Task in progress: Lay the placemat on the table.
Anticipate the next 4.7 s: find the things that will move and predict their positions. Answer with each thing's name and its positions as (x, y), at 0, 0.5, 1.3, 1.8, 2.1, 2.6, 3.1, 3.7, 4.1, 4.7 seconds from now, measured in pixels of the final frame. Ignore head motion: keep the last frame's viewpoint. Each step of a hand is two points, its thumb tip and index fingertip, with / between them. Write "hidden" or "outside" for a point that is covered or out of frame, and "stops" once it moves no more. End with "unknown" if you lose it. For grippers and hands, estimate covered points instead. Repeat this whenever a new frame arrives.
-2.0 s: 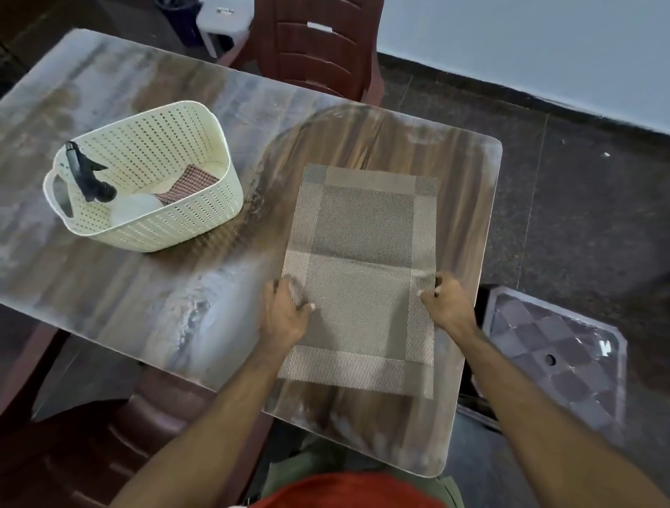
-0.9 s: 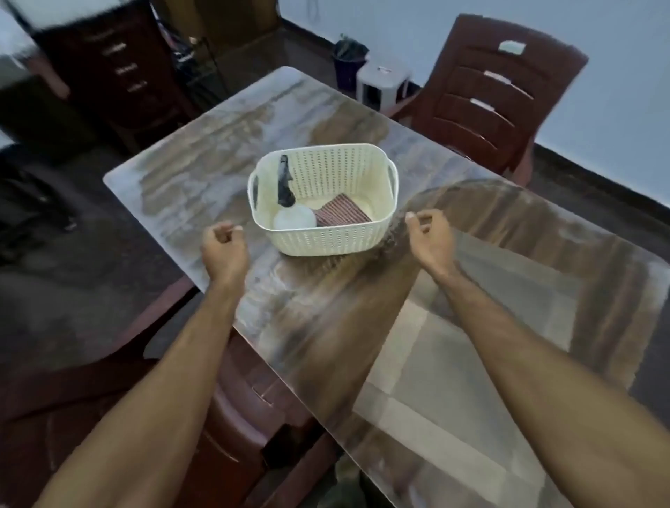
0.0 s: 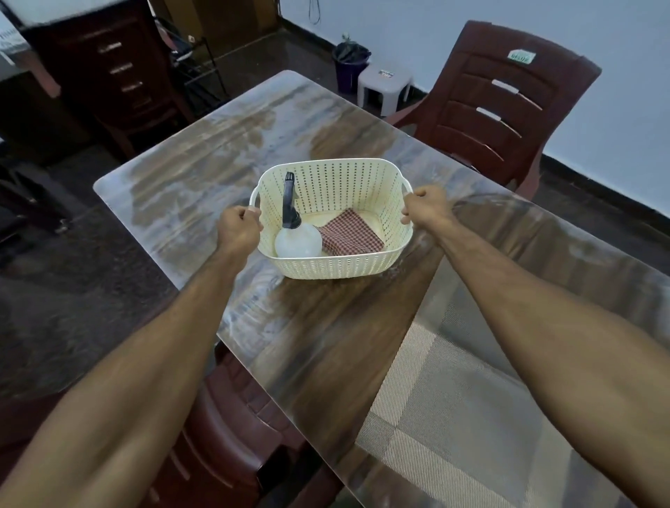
cream plastic basket with spray bottle and cloth: (333, 218) (455, 303) outside outside outside outside outside stops
beige woven placemat: (502, 382) (502, 382) (502, 382) (502, 382) (502, 382) (502, 382) (502, 382) (516, 404) (496, 389) (458, 347)
left hand: (251, 209)/(263, 217) (371, 243)/(379, 268) outside outside outside outside (646, 485)/(656, 492) (428, 449)/(404, 411) (393, 422)/(367, 397) (387, 425)/(377, 412)
right hand: (412, 196)/(405, 208) (570, 294)/(572, 315) outside outside outside outside outside (514, 477)/(522, 446) (499, 464)/(510, 423) (452, 414)/(469, 390)

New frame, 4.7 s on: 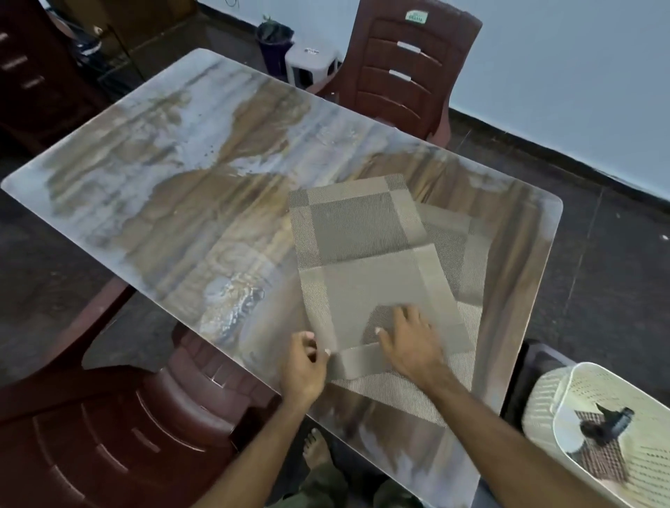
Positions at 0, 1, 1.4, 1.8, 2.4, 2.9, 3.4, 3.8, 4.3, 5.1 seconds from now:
beige woven placemat: (372, 267) (361, 186) (354, 153) (337, 153) (336, 153) (334, 153) (333, 151) (331, 151) (332, 156) (332, 156)
beige woven placemat: (445, 304) (445, 304) (445, 304) (445, 304) (445, 304) (445, 304) (445, 304) (445, 304) (445, 304) (387, 335)
left hand: (326, 349)/(315, 340) (370, 301)/(364, 274) (373, 306)/(366, 275) (374, 306)/(366, 281) (374, 305)/(366, 279) (373, 304)/(367, 274) (375, 307)/(368, 275) (375, 307)/(369, 275) (372, 305)/(368, 280) (298, 346)/(285, 307)
right hand: (379, 327)/(394, 308) (360, 222)/(375, 198) (348, 187)/(360, 168) (336, 189)/(347, 168) (330, 188)/(342, 167) (344, 188)/(356, 165) (352, 202)/(364, 180) (352, 203)/(364, 181) (394, 236)/(407, 213) (410, 345)/(430, 328)

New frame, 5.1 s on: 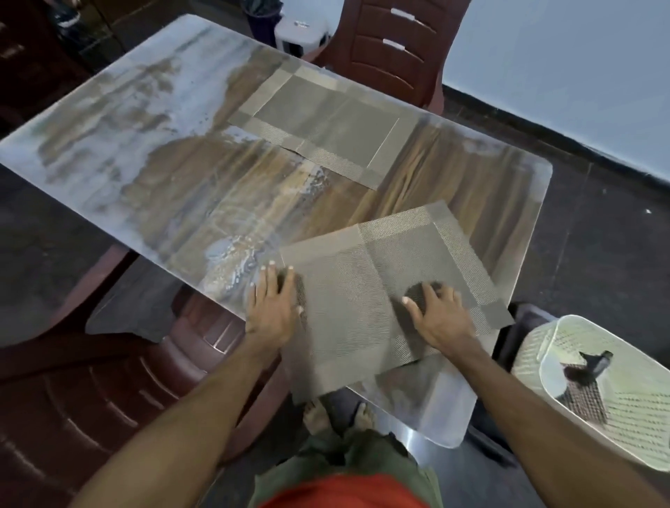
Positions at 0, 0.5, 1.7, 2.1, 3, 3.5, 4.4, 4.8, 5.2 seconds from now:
beige woven placemat: (385, 295) (350, 296) (270, 259) (245, 242) (248, 224) (249, 230) (261, 234) stops
left hand: (301, 301)/(288, 265) (338, 353)/(316, 319) (241, 299)/(223, 268) (200, 272)/(183, 239) (196, 270)/(188, 232) (192, 270)/(189, 231) (199, 271)/(192, 231) (199, 273)/(194, 231) (160, 266)/(168, 221)
right hand: (408, 297)/(426, 284) (378, 340)/(390, 315) (299, 329)/(303, 294) (256, 304)/(269, 277) (265, 293)/(278, 275) (264, 294)/(280, 276) (268, 291)/(288, 278) (268, 287)/(291, 280) (232, 314)/(269, 287)

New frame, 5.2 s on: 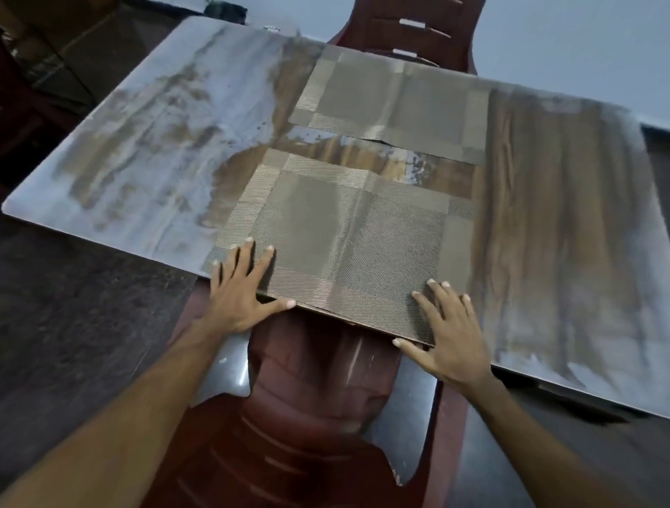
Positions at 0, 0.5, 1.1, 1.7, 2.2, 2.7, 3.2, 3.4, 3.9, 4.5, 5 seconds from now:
beige woven placemat: (394, 102) (394, 102) (394, 102) (394, 102) (394, 102) (392, 106) (394, 103) (396, 103) (398, 101) (403, 100) (410, 96)
beige woven placemat: (349, 239) (349, 240) (355, 241) (353, 241) (348, 254) stops
left hand: (295, 301)/(271, 246) (294, 304)/(266, 246) (293, 302)/(263, 245) (300, 304)/(272, 242) (370, 230)/(344, 189) (371, 232)/(348, 195) stops
right hand: (397, 337)/(417, 296) (400, 336)/(425, 298) (401, 335)/(426, 297) (410, 329)/(428, 293) (439, 169)/(452, 152) (410, 150)/(421, 131) (409, 149)/(423, 129) (409, 150)/(422, 129) (408, 150)/(422, 128) (409, 149)/(424, 128) (430, 209)/(445, 182)

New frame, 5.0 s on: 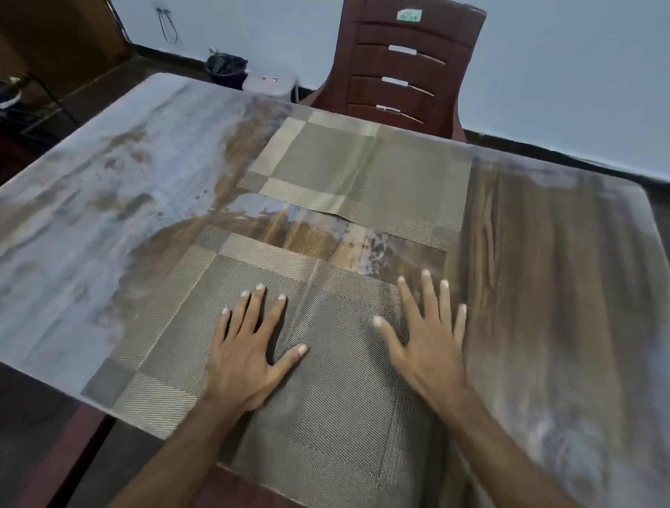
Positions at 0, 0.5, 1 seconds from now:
right hand: (379, 318)/(403, 278) (377, 364)/(398, 325) (381, 368)/(404, 321)

